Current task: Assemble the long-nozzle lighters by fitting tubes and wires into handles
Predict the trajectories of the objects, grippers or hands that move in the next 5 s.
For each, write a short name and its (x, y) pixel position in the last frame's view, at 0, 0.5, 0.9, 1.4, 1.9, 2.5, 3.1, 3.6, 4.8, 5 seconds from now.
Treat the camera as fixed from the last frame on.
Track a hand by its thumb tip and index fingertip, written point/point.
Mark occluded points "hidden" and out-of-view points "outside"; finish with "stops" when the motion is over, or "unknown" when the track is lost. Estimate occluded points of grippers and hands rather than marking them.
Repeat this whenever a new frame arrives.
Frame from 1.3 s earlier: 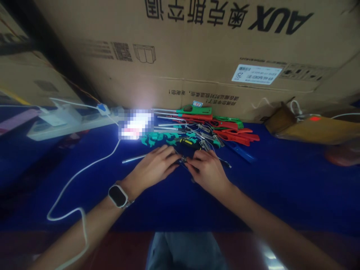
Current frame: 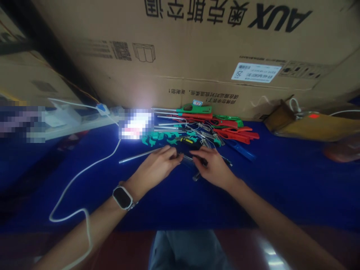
blue lighter body with long metal nozzle: (184, 158) (182, 155) (168, 152) (164, 151) (165, 149) (165, 152) (168, 153) (178, 146) (178, 149) (181, 148)
left hand: (179, 163)/(182, 160) (179, 161)/(178, 164) (161, 152)/(162, 146) (156, 152)/(156, 150) (156, 149)/(157, 147) (156, 153)/(159, 149) (162, 157)/(164, 153) (174, 150)/(173, 146) (176, 152)/(173, 152) (180, 151)/(175, 152)
right hand: (195, 158)/(187, 155) (184, 158)/(183, 153) (180, 161)/(178, 150) (167, 158)/(172, 149) (171, 157)/(169, 144) (173, 160)/(167, 148) (178, 160)/(171, 149) (188, 155)/(181, 144) (184, 156)/(177, 146) (187, 156)/(183, 142)

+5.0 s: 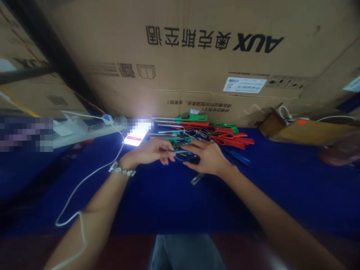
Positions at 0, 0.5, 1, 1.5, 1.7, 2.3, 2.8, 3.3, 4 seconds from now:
blue lighter body with long metal nozzle: (179, 154) (205, 150) (208, 147) (191, 150) (184, 152) (182, 149) (184, 151) (186, 152) (177, 147)
blue lighter handle cover half: (238, 157) (242, 156) (239, 155) (202, 140) (187, 145) (188, 156) (192, 133) (189, 139) (183, 149)
left hand: (178, 157)/(174, 157) (200, 153)/(193, 152) (205, 152)/(197, 150) (191, 154)/(185, 154) (184, 154)/(179, 155) (180, 153)/(178, 155) (182, 154)/(181, 155) (186, 152)/(184, 156) (172, 149)/(178, 148)
right hand: (185, 161)/(181, 148) (238, 159)/(237, 150) (239, 161)/(237, 152) (204, 145)/(202, 143) (189, 147)/(189, 147) (198, 153)/(194, 153) (190, 151)/(193, 148) (188, 151)/(187, 151) (188, 155)/(192, 151)

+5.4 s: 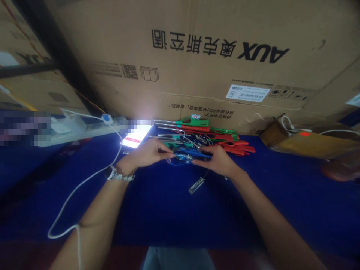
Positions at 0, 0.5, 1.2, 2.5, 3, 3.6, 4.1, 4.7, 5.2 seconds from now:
blue lighter body with long metal nozzle: (180, 157) (179, 155) (177, 154) (172, 160) (167, 162) stops
blue lighter handle cover half: (195, 153) (196, 148) (198, 141) (189, 152) (177, 162) (176, 164) stops
left hand: (174, 156)/(174, 158) (173, 154)/(172, 157) (172, 153)/(172, 155) (173, 154)/(168, 162) (167, 138)/(168, 161) (168, 142)/(168, 161) (172, 151)/(162, 164) (173, 150)/(165, 164) (173, 148)/(166, 162)
right hand: (192, 162)/(194, 157) (191, 157)/(192, 152) (192, 150)/(194, 148) (186, 161)/(185, 142) (178, 169)/(174, 157) (180, 160)/(185, 169) (176, 166)/(175, 162) (179, 168)/(174, 161) (176, 171)/(173, 160)

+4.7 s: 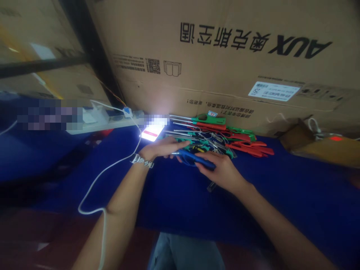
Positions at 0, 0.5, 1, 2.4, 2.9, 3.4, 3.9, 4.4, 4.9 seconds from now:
blue lighter body with long metal nozzle: (183, 156) (183, 157) (181, 156) (196, 140) (196, 136) (193, 136) (187, 136) (190, 133) (195, 130)
blue lighter handle cover half: (196, 159) (193, 160) (192, 161) (205, 149) (202, 147) (199, 149) (192, 153) (192, 150) (194, 138)
left hand: (192, 145)/(182, 158) (191, 143)/(182, 157) (191, 147)/(180, 157) (196, 141)/(193, 125) (196, 126)/(200, 139) (194, 125)/(196, 132) (184, 122)/(192, 134) (187, 121)/(196, 133) (204, 138)/(202, 130)
right hand: (198, 163)/(193, 156) (194, 166)/(190, 155) (191, 166)/(189, 153) (200, 152)/(202, 156) (198, 152)/(198, 154) (194, 154)/(191, 148) (190, 168)/(192, 143) (190, 170)/(192, 145) (191, 172)/(193, 149)

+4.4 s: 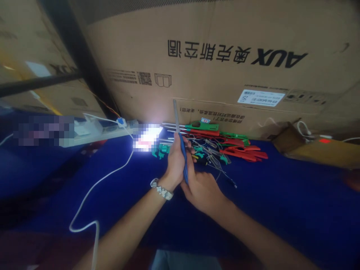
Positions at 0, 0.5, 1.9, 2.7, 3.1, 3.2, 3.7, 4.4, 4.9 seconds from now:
blue lighter body with long metal nozzle: (182, 143) (187, 139) (204, 153) (205, 152) (205, 154) (203, 155) (206, 152) stops
blue lighter handle cover half: (185, 160) (186, 147) (195, 158) (196, 157) (197, 157) (196, 158) (198, 155) (198, 155) (198, 160)
left hand: (178, 131)/(187, 142) (196, 147)/(195, 139) (199, 164)/(204, 162) (201, 162)/(198, 158) (199, 162)/(198, 153) (200, 162)/(198, 153) (198, 161)/(195, 162) (198, 159)/(197, 161) (200, 159)/(197, 165)
right hand: (184, 179)/(185, 154) (184, 182)/(186, 158) (211, 147)/(209, 150) (213, 147)/(209, 150) (207, 151)/(206, 150) (201, 154)/(201, 152) (209, 148)/(207, 149) (204, 151)/(204, 151) (209, 147)/(204, 152)

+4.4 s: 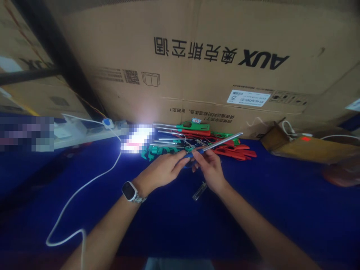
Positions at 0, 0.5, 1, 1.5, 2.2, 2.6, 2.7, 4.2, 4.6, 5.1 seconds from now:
blue lighter body with long metal nozzle: (197, 152) (197, 154) (202, 153) (199, 152) (196, 153) (199, 153) (201, 155) (193, 154) (191, 158) (191, 158)
blue lighter handle cover half: (188, 156) (188, 161) (185, 155) (182, 154) (187, 154) (189, 155) (191, 157) (185, 158) (174, 179) (172, 178)
left hand: (188, 160)/(188, 162) (190, 160)/(187, 166) (187, 160)/(191, 151) (179, 161)/(178, 162) (186, 158)/(186, 152) (187, 159)/(183, 154) (188, 158)/(183, 154) (190, 157)/(187, 162) (193, 158)/(191, 167) (192, 157)/(190, 167)
right hand: (193, 152)/(194, 152) (199, 148)/(194, 153) (199, 150)/(194, 147) (201, 148)/(195, 148) (193, 156)/(195, 151) (202, 152)/(198, 150) (207, 149)/(201, 150) (192, 152)/(193, 153) (192, 151)/(194, 157) (197, 146)/(196, 152)

